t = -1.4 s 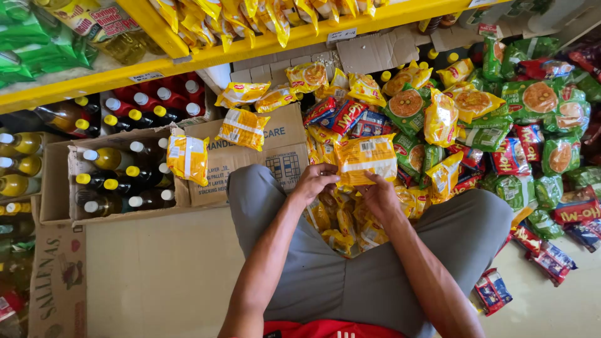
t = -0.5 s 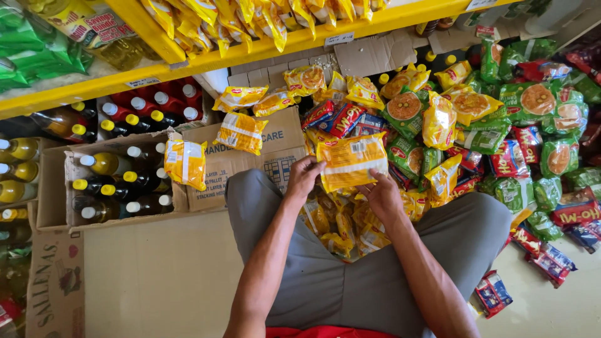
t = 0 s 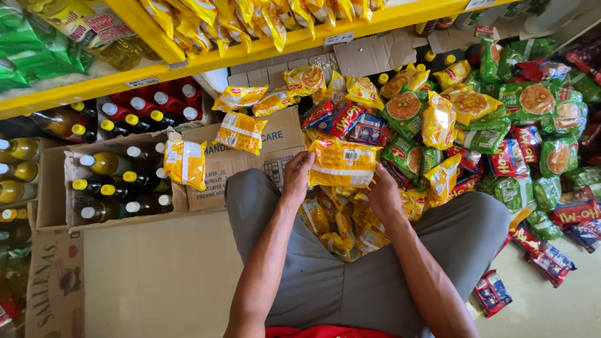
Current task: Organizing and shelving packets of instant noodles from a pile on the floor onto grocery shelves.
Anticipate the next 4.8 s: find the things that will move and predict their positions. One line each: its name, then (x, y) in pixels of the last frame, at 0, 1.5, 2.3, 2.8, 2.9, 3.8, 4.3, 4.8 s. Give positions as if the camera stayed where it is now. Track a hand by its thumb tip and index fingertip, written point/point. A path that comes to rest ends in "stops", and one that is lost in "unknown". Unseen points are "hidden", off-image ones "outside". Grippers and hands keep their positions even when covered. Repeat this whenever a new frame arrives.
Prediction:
yellow instant noodle packet: (343, 163) (335, 166) (332, 168) (337, 166) (337, 164) (322, 163) (335, 159) (341, 120)
left hand: (312, 154)/(317, 156) (304, 150)/(308, 146) (309, 151)/(315, 150) (311, 151)/(316, 150) (308, 150)/(313, 149) (298, 146)/(305, 143) (300, 144)/(309, 142) (315, 116)/(304, 99)
right hand: (377, 166)/(363, 163) (365, 174)/(363, 169) (357, 181)/(357, 175) (359, 179)/(357, 177) (367, 171)/(364, 171) (344, 187)/(339, 182) (361, 173)/(359, 168) (354, 145)/(356, 133)

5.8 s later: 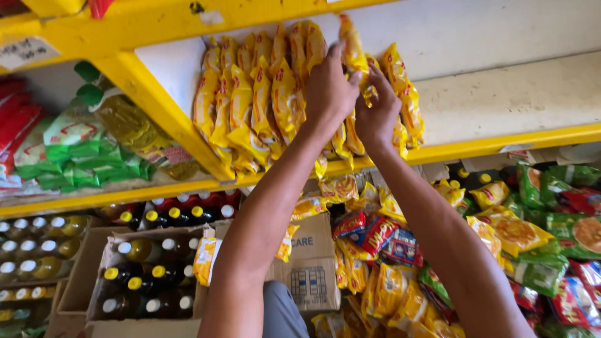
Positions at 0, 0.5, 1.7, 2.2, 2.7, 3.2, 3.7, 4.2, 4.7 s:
yellow instant noodle packet: (353, 52) (341, 45) (302, 110) stops
yellow instant noodle packet: hidden hidden hidden hidden hidden hidden (399, 323) (389, 292) (371, 311)
left hand: (362, 71)/(349, 49) (333, 56)/(335, 48) (368, 91)/(369, 60) (356, 259)/(353, 252) (365, 312)/(363, 308) (384, 319)/(382, 310) (393, 308)/(388, 305) (383, 317)/(389, 310) (351, 303)/(352, 297)
right hand: (357, 90)/(364, 67) (334, 84)/(346, 68) (364, 110)/(378, 74) (388, 269)/(392, 254) (392, 311)/(402, 305) (392, 312)/(407, 306) (398, 307)/(399, 302) (398, 294)/(399, 293) (387, 321)/(381, 301)

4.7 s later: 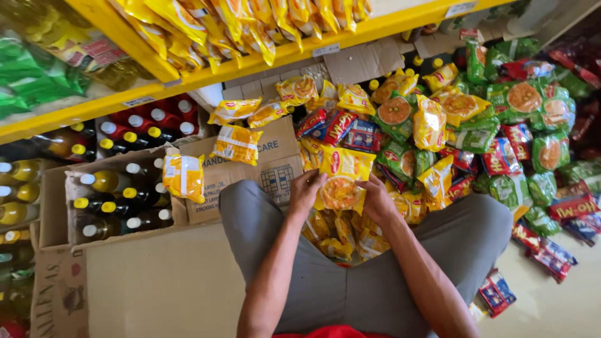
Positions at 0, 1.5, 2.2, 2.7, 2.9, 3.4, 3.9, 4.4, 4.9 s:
yellow instant noodle packet: (343, 178) (335, 201) (343, 171) (305, 100) (272, 49) outside outside outside outside
left hand: (325, 175)/(325, 171) (311, 173)/(314, 172) (337, 188)/(334, 173) (306, 130)/(290, 114) (275, 75)/(241, 54) outside outside outside outside
right hand: (357, 182)/(351, 168) (342, 194)/(337, 187) (355, 176)/(352, 160) (317, 134)/(330, 99) (293, 86)/(301, 49) (257, 2)/outside (240, 29)/outside (239, 20)/outside (239, 11)/outside

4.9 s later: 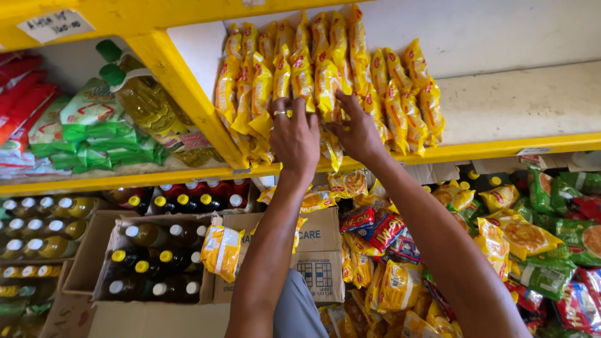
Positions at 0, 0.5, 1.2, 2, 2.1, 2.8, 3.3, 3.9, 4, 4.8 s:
yellow instant noodle packet: hidden hidden hidden hidden hidden outside (411, 304) (407, 302) (407, 302) (422, 301)
left hand: (313, 114)/(300, 101) (320, 115)/(296, 105) (344, 202)/(333, 192) (386, 304)/(375, 296) (394, 313)/(384, 304) (416, 332)/(414, 328) (389, 290)/(381, 272) (372, 280)/(372, 279) (372, 279)/(372, 279) (386, 293)/(387, 292)
right hand: (329, 126)/(336, 93) (326, 124)/(340, 90) (354, 204)/(369, 177) (408, 316)/(418, 305) (414, 328)/(424, 314) (428, 335)/(425, 327) (433, 308)/(443, 319) (448, 300)/(441, 303) (450, 299)/(441, 296) (462, 298)/(449, 289)

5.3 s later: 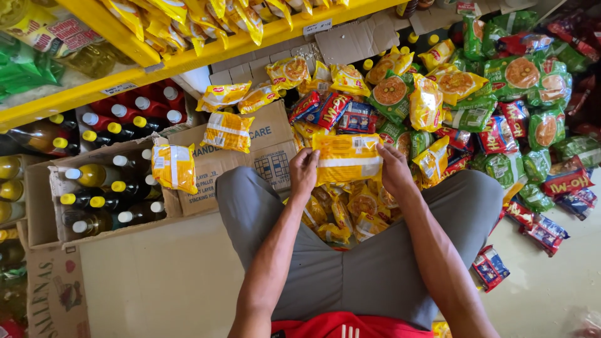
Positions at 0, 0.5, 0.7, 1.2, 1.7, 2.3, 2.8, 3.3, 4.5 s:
yellow instant noodle packet: (347, 158) (344, 163) (342, 162) (340, 163) (337, 162) (330, 157) (352, 149) (355, 145) outside
left hand: (318, 151)/(320, 155) (313, 148)/(313, 161) (312, 149)/(310, 162) (310, 147)/(310, 161) (305, 146)/(310, 156) (299, 144)/(307, 144) (320, 152)/(321, 150) (318, 153)/(318, 153) outside
right hand: (379, 145)/(372, 145) (378, 146)/(372, 146) (376, 147)/(373, 143) (377, 149)/(375, 148) (376, 148)/(373, 148) (363, 152)/(355, 144) (385, 141)/(374, 137) (391, 141)/(384, 138) outside

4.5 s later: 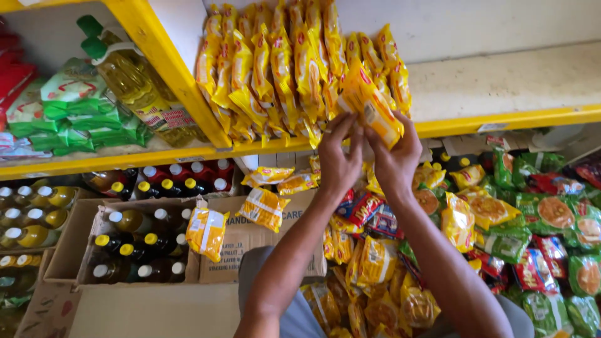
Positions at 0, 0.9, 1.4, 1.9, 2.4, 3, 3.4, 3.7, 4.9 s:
yellow instant noodle packet: (372, 105) (330, 58) (322, 51) (325, 52) (329, 56) hidden hidden hidden hidden
yellow instant noodle packet: (376, 261) (376, 261) (376, 261) (376, 261) (376, 261) (376, 261) (381, 268) (377, 271) (384, 271)
left hand: (360, 128)/(355, 114) (351, 95)/(329, 77) (331, 83)/(323, 79) (331, 85)/(324, 82) (353, 93)/(336, 74) (391, 207)/(384, 201) (378, 262)/(367, 251) (375, 267)/(368, 258) (353, 253)/(354, 250)
right hand: (368, 131)/(388, 112) (330, 105)/(338, 74) (326, 89)/(330, 64) (329, 92)/(334, 68) (348, 100)/(355, 75) (388, 221)/(391, 214) (384, 275)/(387, 275) (387, 281)/(386, 279) (395, 275)/(389, 265)

